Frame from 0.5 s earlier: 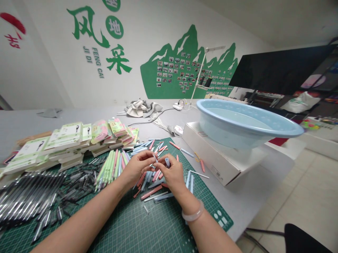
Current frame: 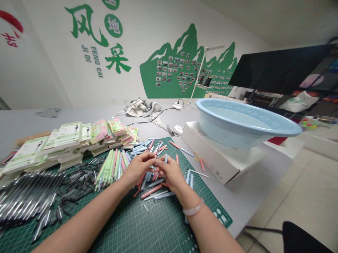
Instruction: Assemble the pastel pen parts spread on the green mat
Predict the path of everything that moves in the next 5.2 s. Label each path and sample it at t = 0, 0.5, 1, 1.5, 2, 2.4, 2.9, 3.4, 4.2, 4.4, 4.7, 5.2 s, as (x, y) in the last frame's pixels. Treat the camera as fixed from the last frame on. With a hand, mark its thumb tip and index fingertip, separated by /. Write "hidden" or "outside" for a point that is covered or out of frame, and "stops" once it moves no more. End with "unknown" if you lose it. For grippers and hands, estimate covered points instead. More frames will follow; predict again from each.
light blue pen barrel: (166, 160) (159, 162) (155, 162) (161, 156) (166, 153) (164, 154) (160, 157) (159, 161) (168, 160) (169, 160) (169, 161) (166, 162)
white pen refill: hidden hidden hidden hidden (152, 158) (153, 151) (157, 152) (160, 154) (166, 151) (167, 151) (167, 150) (164, 152)
left hand: (158, 160)/(158, 159) (152, 158)/(154, 156) (149, 159)/(154, 160) (149, 152)/(153, 150) (148, 163)/(150, 161) (153, 155)/(153, 156) (155, 151)/(156, 152) (159, 156)/(167, 154) (159, 154)/(159, 156) (152, 164)/(152, 165) (152, 163)/(152, 164) (159, 141)/(160, 137)
right hand: (158, 159)/(159, 163) (159, 160)/(153, 158) (154, 164)/(151, 161) (160, 159)/(156, 154) (165, 156)/(161, 150) (162, 158)/(158, 153) (159, 160)/(155, 155) (157, 162)/(154, 162) (168, 151)/(162, 159) (170, 151)/(163, 158) (170, 151)/(163, 158) (166, 153)/(160, 161)

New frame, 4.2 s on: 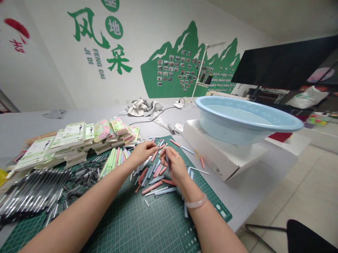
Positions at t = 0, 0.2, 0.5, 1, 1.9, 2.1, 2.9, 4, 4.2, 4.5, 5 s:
light blue pen barrel: (167, 157) (168, 157) (168, 158) (165, 158) (166, 158) (165, 159) (164, 160) (161, 156) (160, 157) (159, 166) (158, 166)
light blue pen cap: hidden hidden hidden hidden hidden hidden (150, 139) (156, 145) (156, 145) stops
left hand: (159, 151)/(159, 153) (152, 162)/(153, 163) (153, 161)/(153, 162) (158, 138)/(159, 135) (164, 146)/(165, 141) (156, 146)/(157, 144) (150, 138)/(150, 142) (157, 147)/(158, 147) (157, 147)/(158, 147) (155, 149)/(157, 150) (156, 148)/(155, 140)
right hand: (167, 148)/(162, 155) (169, 148)/(163, 154) (169, 148)/(162, 155) (165, 149)/(159, 157) (166, 150)/(160, 157) (166, 149)/(161, 156) (164, 150)/(159, 158) (156, 159)/(161, 157) (156, 159)/(160, 159) (156, 157)/(153, 160) (156, 157)/(152, 159)

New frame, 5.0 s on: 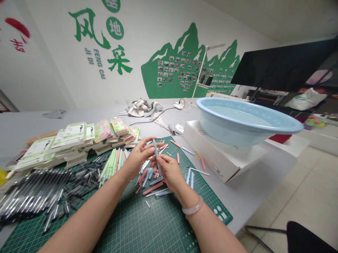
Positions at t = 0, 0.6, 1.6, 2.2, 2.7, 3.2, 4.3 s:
light blue pen barrel: (159, 167) (158, 166) (158, 166) (156, 155) (149, 160) (121, 179) (122, 178)
light blue pen cap: (155, 147) (155, 147) (151, 150) (148, 149) (145, 145) hidden hidden
left hand: (157, 149)/(157, 141) (156, 149)/(158, 143) (154, 148)/(157, 148) (144, 145)/(146, 144) (146, 145)/(149, 146) (124, 156)/(122, 152) (158, 157)/(156, 153)
right hand: (157, 158)/(153, 160) (158, 157)/(154, 161) (156, 158)/(153, 162) (161, 157)/(155, 153) (158, 159)/(152, 151) (167, 153)/(166, 152) (159, 158)/(157, 158)

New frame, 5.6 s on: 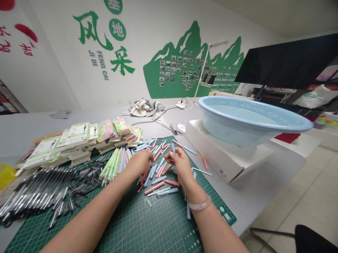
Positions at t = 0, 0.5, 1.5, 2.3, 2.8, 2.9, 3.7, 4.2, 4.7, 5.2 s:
light blue pen barrel: (173, 148) (181, 150) (181, 149) (181, 150) (172, 154) (172, 154) (181, 150) (190, 149) (187, 149) (163, 159)
small clear pen insert: hidden hidden hidden hidden hidden hidden hidden hidden (179, 169) (151, 154)
left hand: (151, 163)/(153, 163) (153, 180)/(156, 180) (156, 187)/(160, 190) (150, 192)/(152, 194) (164, 160)/(164, 159) (164, 159)/(164, 157) (152, 162)/(154, 161) (173, 171)/(176, 171) (175, 172)/(177, 173) (153, 157)/(155, 152)
right hand: (170, 152)/(170, 152) (176, 153)/(178, 151) (176, 153)/(179, 151) (175, 153)/(175, 151) (165, 158)/(165, 158) (164, 158)/(165, 158) (173, 151)/(172, 150) (181, 147)/(180, 145) (179, 149)/(178, 147) (161, 165)/(159, 163)

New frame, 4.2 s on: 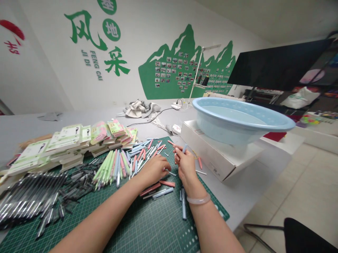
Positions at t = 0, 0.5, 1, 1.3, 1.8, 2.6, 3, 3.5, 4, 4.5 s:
light blue pen barrel: (184, 149) (182, 149) (158, 160) (157, 160) (153, 160) (156, 158) (163, 153) (164, 153) (163, 155) (158, 159)
small clear pen insert: hidden (174, 169) (146, 155) (147, 151) (151, 154) hidden hidden hidden hidden hidden
left hand: (168, 172)/(171, 172) (171, 173)/(172, 173) (148, 158)/(150, 153) (147, 153)/(148, 149) (150, 155)/(151, 153) (142, 153)/(146, 151) (141, 164)/(143, 165) (139, 163)/(141, 162) (143, 165)/(142, 164) (146, 144)/(148, 144)
right hand: (176, 147)/(175, 146) (174, 149)/(173, 148) (157, 166)/(155, 164) (152, 164)/(151, 163) (149, 162)/(147, 163) (154, 158)/(148, 158) (160, 155)/(156, 151) (162, 154)/(159, 152) (160, 155)/(157, 153) (155, 159)/(155, 157)

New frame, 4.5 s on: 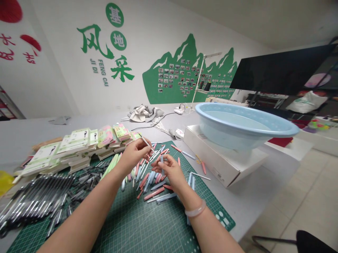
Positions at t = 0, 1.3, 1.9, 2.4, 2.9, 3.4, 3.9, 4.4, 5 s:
white pen refill: (148, 144) (157, 152) (157, 151) (152, 144) (155, 158) (151, 153) (151, 150) (156, 154) (165, 153)
left hand: (152, 148)/(153, 148) (159, 149)/(159, 155) (159, 149)/(159, 154) (150, 138)/(152, 140) (149, 141)/(152, 146) (152, 148)/(152, 153) (150, 140)/(151, 144) (156, 146)/(157, 149) (152, 167)/(152, 168)
right hand: (160, 163)/(160, 161) (158, 166)/(154, 162) (156, 167)/(153, 163) (159, 166)/(157, 160) (162, 162)/(162, 157) (163, 161)/(164, 157) (157, 167)/(159, 162) (158, 166)/(159, 161) (164, 159)/(160, 157)

